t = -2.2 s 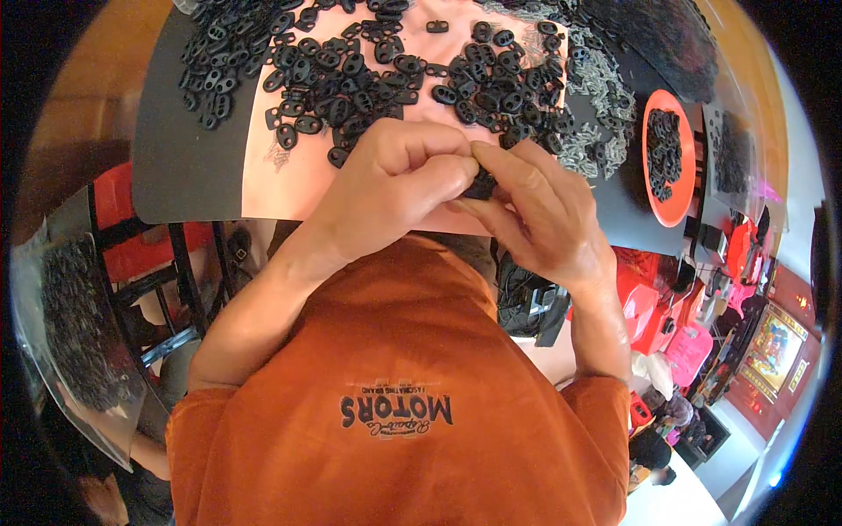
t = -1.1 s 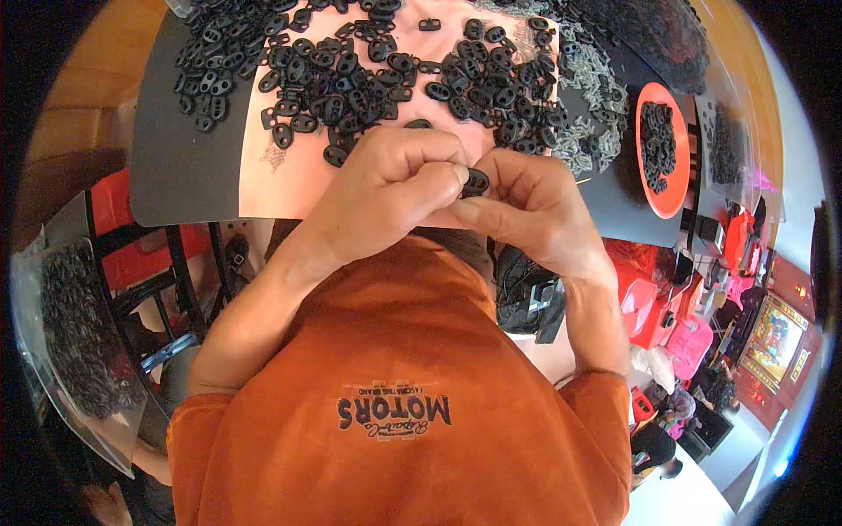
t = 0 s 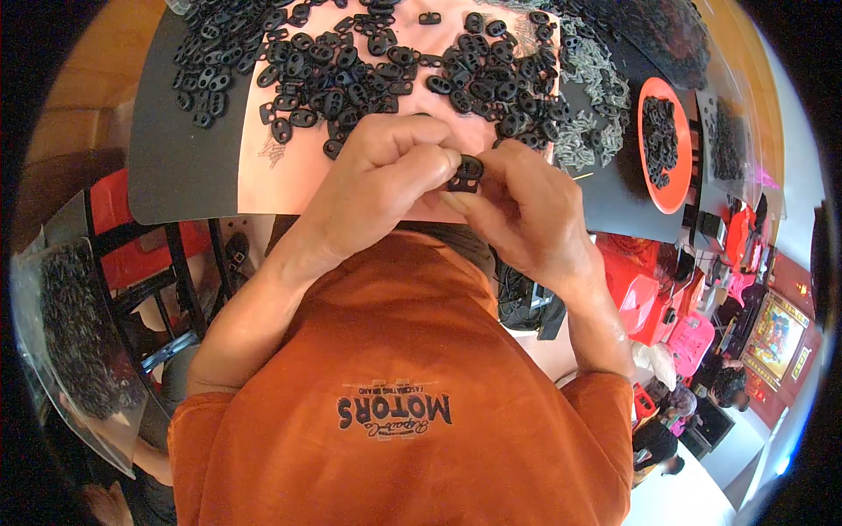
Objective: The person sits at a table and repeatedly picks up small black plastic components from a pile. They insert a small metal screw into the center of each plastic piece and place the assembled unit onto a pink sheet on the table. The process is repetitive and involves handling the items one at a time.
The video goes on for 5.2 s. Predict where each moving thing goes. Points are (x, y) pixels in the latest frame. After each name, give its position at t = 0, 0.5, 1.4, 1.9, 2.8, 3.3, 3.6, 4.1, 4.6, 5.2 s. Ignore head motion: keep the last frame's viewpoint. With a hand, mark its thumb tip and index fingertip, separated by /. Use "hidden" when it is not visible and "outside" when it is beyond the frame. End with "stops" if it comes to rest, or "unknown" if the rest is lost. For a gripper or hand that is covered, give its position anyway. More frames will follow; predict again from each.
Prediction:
black oval plastic shell: (468, 168) (467, 168) (465, 175) (461, 183) (455, 177) (463, 165) (466, 156) (465, 153) (460, 151) (431, 111)
black plastic two-hole insert: (462, 184) (463, 183) (461, 190) hidden hidden hidden hidden hidden hidden (475, 197)
left hand: (450, 159)/(458, 178) (454, 160)/(457, 178) (443, 165)/(422, 196) (447, 168)/(418, 195) (438, 156)/(410, 196) (446, 158)/(419, 193) (447, 157)/(442, 183) (447, 156)/(432, 183) (441, 147)/(436, 180) (412, 95)/(398, 143)
right hand: (458, 200)/(474, 170) (446, 198)/(471, 216) (463, 202)/(466, 159) (432, 210)/(480, 187) (436, 213)/(476, 179) (452, 191)/(477, 177) (469, 178)/(478, 196) (475, 171)/(472, 180) (464, 162)/(460, 185) (481, 177)/(470, 198)

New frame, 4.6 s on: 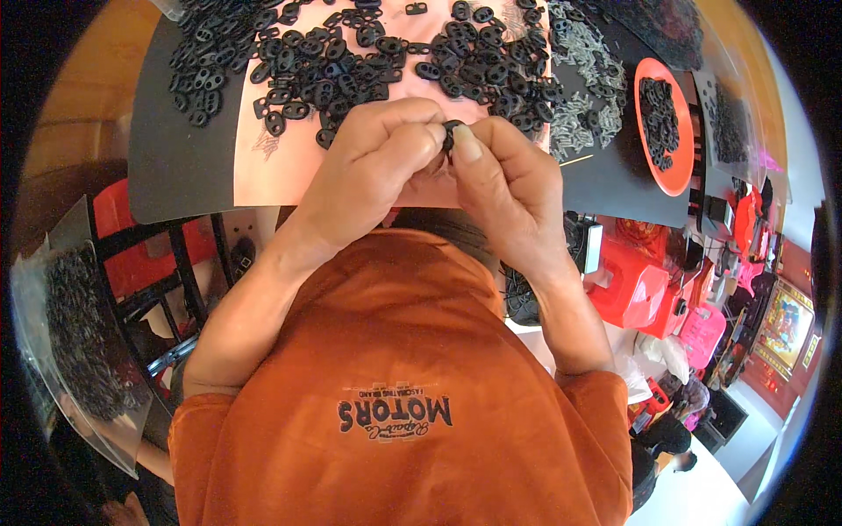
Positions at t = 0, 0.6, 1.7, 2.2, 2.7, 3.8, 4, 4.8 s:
black oval plastic shell: (451, 133) (418, 94) (387, 61) (387, 50) (387, 42) (397, 29) (402, 40) (397, 79)
black plastic two-hole insert: hidden (469, 178) hidden (449, 135) (445, 140) (447, 82) (440, 95) (446, 99)
left hand: (431, 130)/(429, 164) (399, 80)/(387, 128) (361, 52)/(369, 91) (359, 40)/(373, 80) (366, 37)/(358, 69) (381, 21)/(371, 59) (380, 27)/(366, 73) (373, 83)/(360, 110)
right hand: (455, 143)/(454, 169) (473, 157)/(464, 179) (454, 142)/(449, 143) (456, 141)/(451, 131) (456, 145)/(453, 143) (464, 82)/(445, 94) (455, 90)/(447, 112) (441, 98)/(450, 98)

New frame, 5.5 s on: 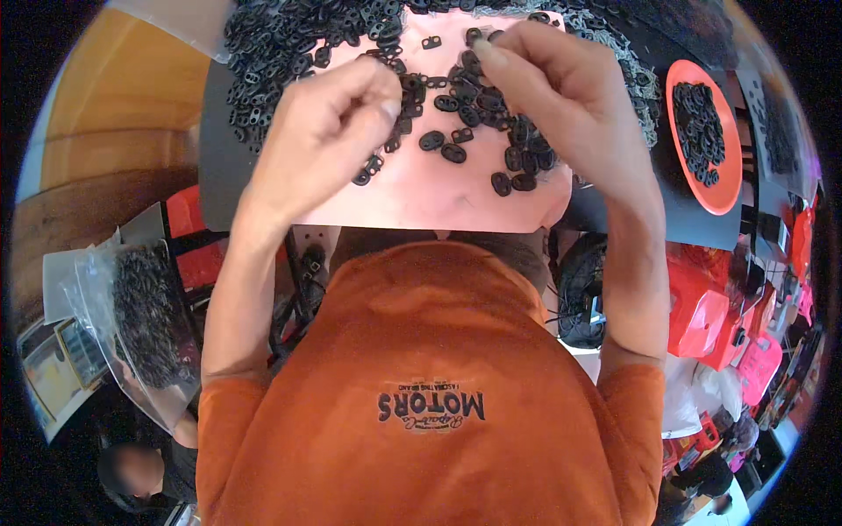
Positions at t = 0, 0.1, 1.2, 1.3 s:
left hand: (388, 109)/(386, 116) (404, 133)/(401, 129) (430, 125)/(443, 132) (429, 121)/(443, 129)
right hand: (474, 66)/(488, 80) (503, 106)/(511, 105) (464, 130)/(443, 105) (463, 130)/(441, 102)

